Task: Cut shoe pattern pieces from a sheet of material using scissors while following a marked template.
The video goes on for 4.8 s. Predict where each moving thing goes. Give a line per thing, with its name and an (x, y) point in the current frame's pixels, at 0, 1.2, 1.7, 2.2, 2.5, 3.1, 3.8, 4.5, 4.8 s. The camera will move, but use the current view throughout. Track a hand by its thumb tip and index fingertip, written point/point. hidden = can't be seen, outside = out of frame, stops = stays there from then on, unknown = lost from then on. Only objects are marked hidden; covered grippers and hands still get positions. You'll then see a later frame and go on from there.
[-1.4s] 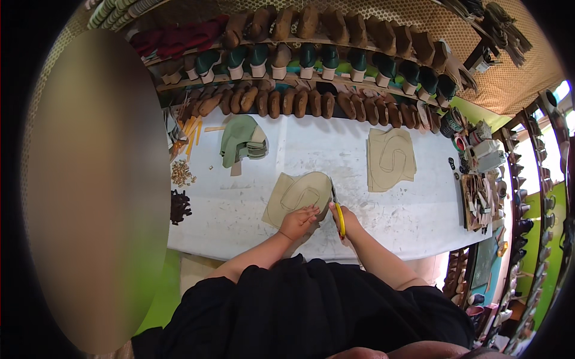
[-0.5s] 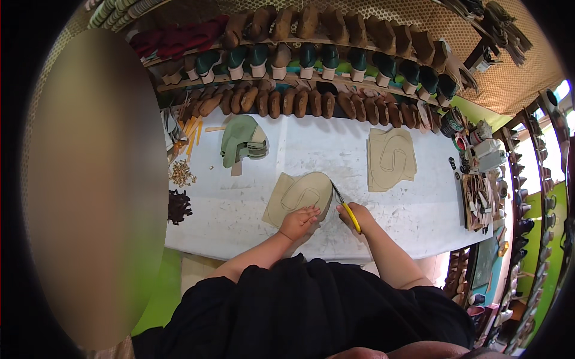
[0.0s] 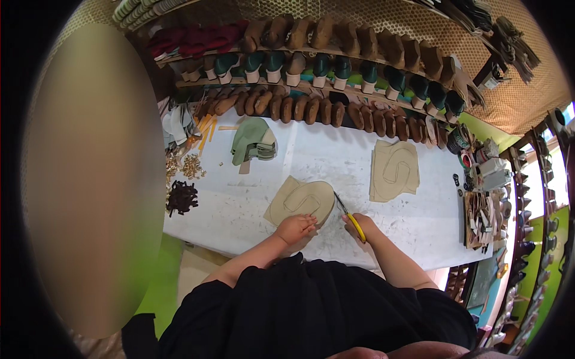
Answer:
left hand: (315, 228)/(317, 221) (329, 206)/(325, 191) (332, 209)/(326, 191) (329, 218)/(326, 196) (319, 220)/(321, 200) (298, 215)/(298, 196) unknown
right hand: (342, 217)/(352, 226) (343, 216)/(352, 230) (334, 211)/(340, 225) (335, 212)/(340, 224) (334, 211)/(340, 224) (333, 213)/(342, 223) (341, 213)/(351, 220) (342, 205)/(345, 223) (342, 207)/(345, 223)

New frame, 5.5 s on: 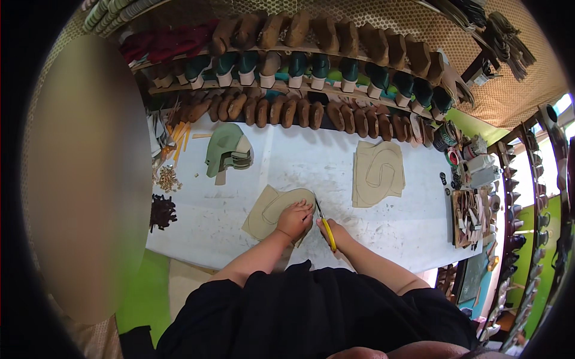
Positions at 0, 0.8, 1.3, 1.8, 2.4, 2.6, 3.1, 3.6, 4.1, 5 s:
scissors with yellow and red handles: (323, 221) (322, 221) (326, 219) (340, 211) (339, 228) (349, 219) (360, 214) (366, 203) (372, 205) (372, 205)
left hand: (310, 217)/(311, 210) (310, 214)/(312, 208) (310, 214)/(312, 209) (310, 214)/(312, 209) (309, 214)/(310, 210) (309, 214)/(310, 210) (314, 216)/(308, 201) (282, 225)/(272, 205) (262, 232)/(248, 211) unknown
right hand: (317, 220)/(326, 229) (317, 218)/(326, 230) (320, 220)/(329, 227) (332, 214)/(341, 218) (336, 232)/(345, 233) (343, 224)/(351, 228) (361, 211)/(354, 222) (365, 212)/(374, 205) (339, 202)/(341, 186) (332, 197)/(330, 194)

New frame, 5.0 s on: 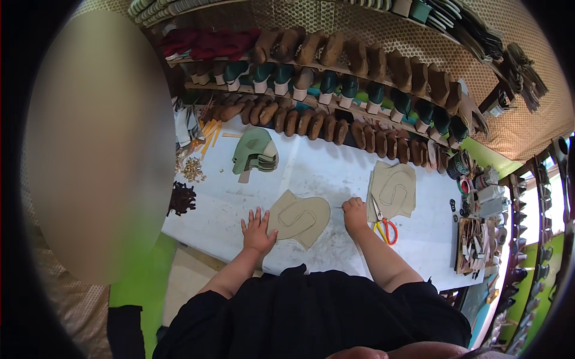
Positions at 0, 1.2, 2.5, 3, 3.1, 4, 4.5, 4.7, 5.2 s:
beige sheet with marked shoe pattern: (299, 218) (299, 218) (299, 218) (296, 217) (296, 217) (286, 216) (289, 211) stops
thin beige offcut strip: (339, 207) (251, 231) (192, 224) stops
right hand: (346, 210)/(344, 207) (254, 230)/(256, 227) (330, 227)/(335, 216) (326, 215)/(329, 203) (324, 216)/(329, 205) (315, 227)/(321, 220) (347, 232)/(357, 218) (364, 233)/(377, 220) (377, 236)/(390, 220)

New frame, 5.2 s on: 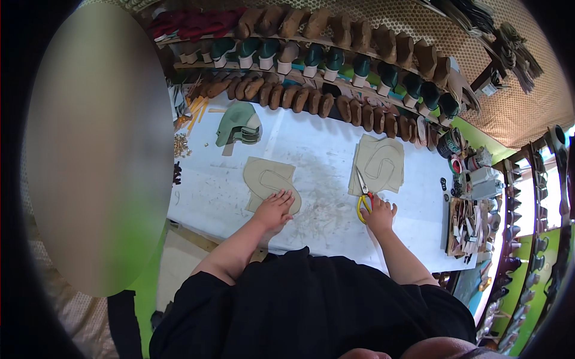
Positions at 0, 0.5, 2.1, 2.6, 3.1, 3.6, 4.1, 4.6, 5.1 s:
scissors with yellow and red handles: (365, 193) (365, 195) (311, 236) (306, 232) (303, 229) (302, 224) (303, 224) (304, 224) (311, 224)
left hand: (291, 218)/(293, 198) (288, 220)/(291, 210) (289, 219)/(291, 210) (293, 218)/(296, 207) stops
right hand: (363, 212)/(377, 195) (363, 207)/(373, 196) (306, 234)/(309, 235) (304, 231)/(302, 234) (297, 227)/(297, 232) (298, 220)/(298, 228) (297, 220)/(299, 229) (300, 221)/(305, 230) (306, 225)/(316, 229)

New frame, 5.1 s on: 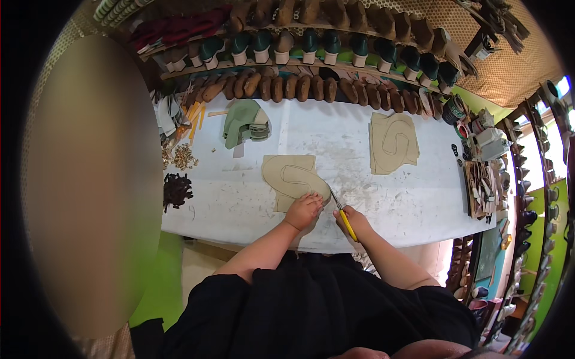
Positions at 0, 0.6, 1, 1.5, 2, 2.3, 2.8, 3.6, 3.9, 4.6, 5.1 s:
scissors with yellow and red handles: (341, 211) (342, 211) (342, 210) (346, 208) (344, 212) (342, 209) (340, 207) (340, 206) (340, 207) (378, 191) (379, 193)
right hand: (334, 213)/(344, 216) (336, 213)/(343, 219) (336, 213)/(344, 216) (339, 210)/(345, 215) (337, 213)/(344, 223) (336, 208)/(343, 219) (334, 207)/(341, 215) (333, 206)/(342, 216) (334, 208)/(342, 214) (374, 199)/(382, 191) (345, 188)/(342, 177)

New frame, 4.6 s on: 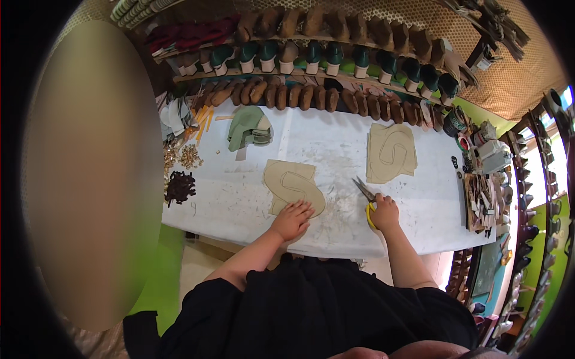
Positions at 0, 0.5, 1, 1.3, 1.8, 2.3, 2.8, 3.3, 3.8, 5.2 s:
left hand: (308, 224)/(313, 211) (295, 224)/(289, 202) (305, 215)/(301, 206) (318, 207)/(323, 207) (295, 210)/(298, 208) (197, 204)/(194, 201) (216, 203)/(206, 189) (285, 224)/(284, 203) (286, 225)/(283, 204) (313, 215)/(305, 195)
right hand: (370, 208)/(378, 200) (341, 196)/(339, 185) (330, 206)/(331, 203) (326, 216)/(327, 212) (308, 222)/(307, 218) (335, 208)/(334, 204) (350, 206)/(351, 201) (371, 211)/(379, 193) (372, 217)/(379, 196) (372, 218)/(378, 196)

